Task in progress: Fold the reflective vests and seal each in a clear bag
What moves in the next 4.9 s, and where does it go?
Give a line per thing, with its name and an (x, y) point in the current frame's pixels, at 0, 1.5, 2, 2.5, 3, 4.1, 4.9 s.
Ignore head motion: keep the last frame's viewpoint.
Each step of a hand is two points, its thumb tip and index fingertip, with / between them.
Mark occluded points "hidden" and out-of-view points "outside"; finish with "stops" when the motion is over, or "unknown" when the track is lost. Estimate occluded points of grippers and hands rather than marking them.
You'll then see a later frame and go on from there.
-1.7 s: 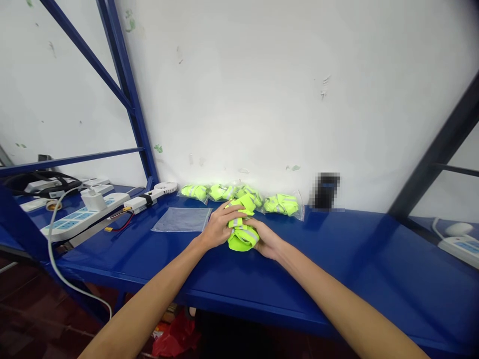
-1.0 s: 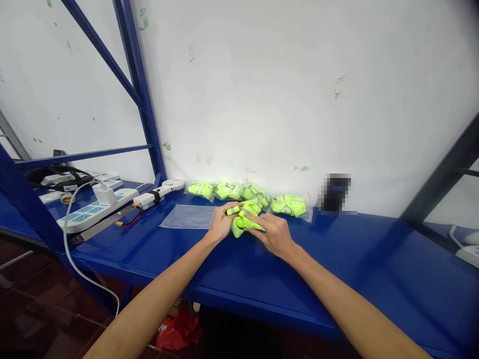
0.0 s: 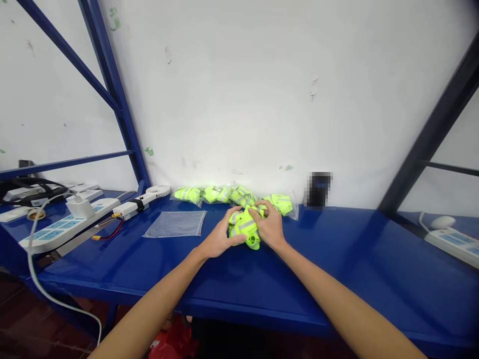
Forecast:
neon yellow reflective vest: (246, 226) (236, 233) (242, 225) (235, 232) (240, 236) (244, 226) (243, 223)
clear zip bag: (176, 223) (176, 223) (179, 224) (191, 226) (196, 223) (218, 201) (221, 196)
left hand: (246, 235)/(242, 208) (216, 211)/(220, 211) (208, 217)/(211, 212) (220, 218)/(227, 215) (227, 226)/(235, 218) (229, 233)/(228, 225) (233, 222)/(231, 226)
right hand: (251, 209)/(253, 209) (235, 231)/(239, 224) (243, 219)/(245, 219) (232, 227)/(236, 226) (235, 231)/(238, 227) (243, 218)/(242, 214) (245, 210)/(240, 214)

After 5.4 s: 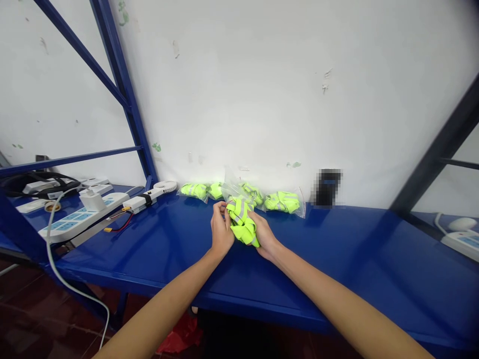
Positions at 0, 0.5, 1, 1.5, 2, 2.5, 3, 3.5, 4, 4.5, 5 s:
neon yellow reflective vest: (242, 221) (244, 222) (255, 217) (257, 218) (253, 220) (257, 221) (262, 224) (250, 215) (251, 215) (242, 217) (244, 215)
clear zip bag: (234, 192) (235, 193) (236, 199) (236, 199) (236, 205) (236, 206) (233, 213) (237, 205) (233, 208) (236, 208) (242, 210)
left hand: (228, 209)/(228, 206) (231, 212)/(230, 215) (245, 221)/(245, 224) (247, 217)/(240, 213) (245, 218)/(238, 223) (247, 221)/(242, 227) (248, 229)/(248, 233) (238, 223)/(239, 221) (248, 227)/(248, 232) (228, 219)/(229, 223) (241, 224)/(233, 226)
right hand: (246, 209)/(240, 214) (246, 212)/(242, 213) (257, 206)/(256, 209) (258, 210)/(257, 211) (246, 223)/(252, 206) (256, 213)/(256, 211) (259, 215)/(260, 217) (251, 215)/(252, 201) (251, 216)/(254, 211) (248, 231)/(244, 216) (246, 223)/(246, 218)

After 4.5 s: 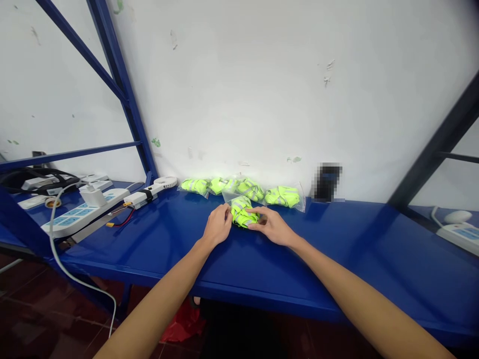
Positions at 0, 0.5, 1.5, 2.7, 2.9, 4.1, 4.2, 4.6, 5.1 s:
neon yellow reflective vest: (243, 211) (245, 210) (247, 212) (228, 208) (224, 224) (219, 235) stops
clear zip bag: (237, 202) (244, 204) (247, 206) (230, 209) (227, 226) (219, 235) stops
left hand: (230, 214)/(230, 217) (242, 218)/(234, 220) (245, 223)/(232, 227) (254, 233)/(240, 240) (250, 198)/(248, 207) (237, 195)/(233, 204) (240, 198)/(232, 210) (235, 207)/(231, 216) (236, 205)/(234, 215)
right hand: (250, 225)/(246, 210) (247, 217)/(247, 212) (251, 216)/(251, 211) (252, 219)/(248, 214) (246, 216)/(239, 215) (243, 222)/(244, 222) (242, 219)/(244, 223) (239, 222)/(245, 225) (240, 222)/(241, 226)

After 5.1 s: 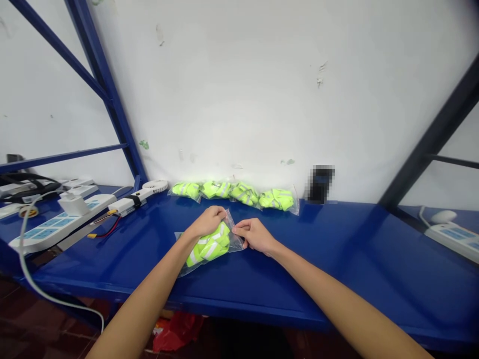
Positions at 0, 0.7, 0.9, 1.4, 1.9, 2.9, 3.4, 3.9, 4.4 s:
neon yellow reflective vest: (208, 244) (212, 236) stops
clear zip bag: (209, 244) (214, 236) stops
left hand: (227, 212)/(226, 222) (238, 216)/(235, 217) (237, 217)/(235, 216) (236, 213)/(230, 219) (238, 213)/(234, 220) (239, 213)/(233, 220) (236, 213)/(234, 220) (232, 207)/(227, 217) (231, 204)/(226, 214)
right hand: (232, 230)/(232, 234) (238, 223)/(238, 231) (238, 223)/(238, 231) (237, 223)/(237, 230) (238, 225)/(237, 230) (238, 225)/(237, 231) (234, 218)/(234, 223) (236, 222)/(235, 226) (241, 236)/(244, 241)

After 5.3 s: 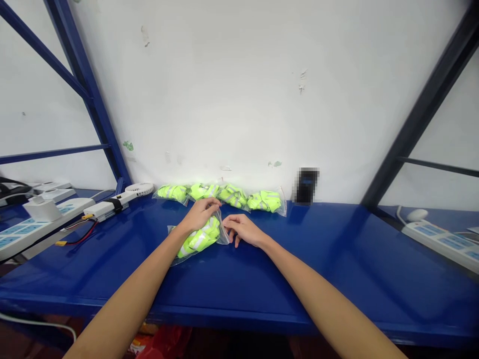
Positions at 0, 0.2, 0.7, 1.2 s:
left hand: (220, 204)/(223, 207) (219, 204)/(224, 205) (218, 224)/(224, 225) (221, 226)/(223, 227)
right hand: (223, 224)/(224, 229) (224, 224)/(225, 229) (224, 235)/(224, 237) (227, 229)/(226, 234)

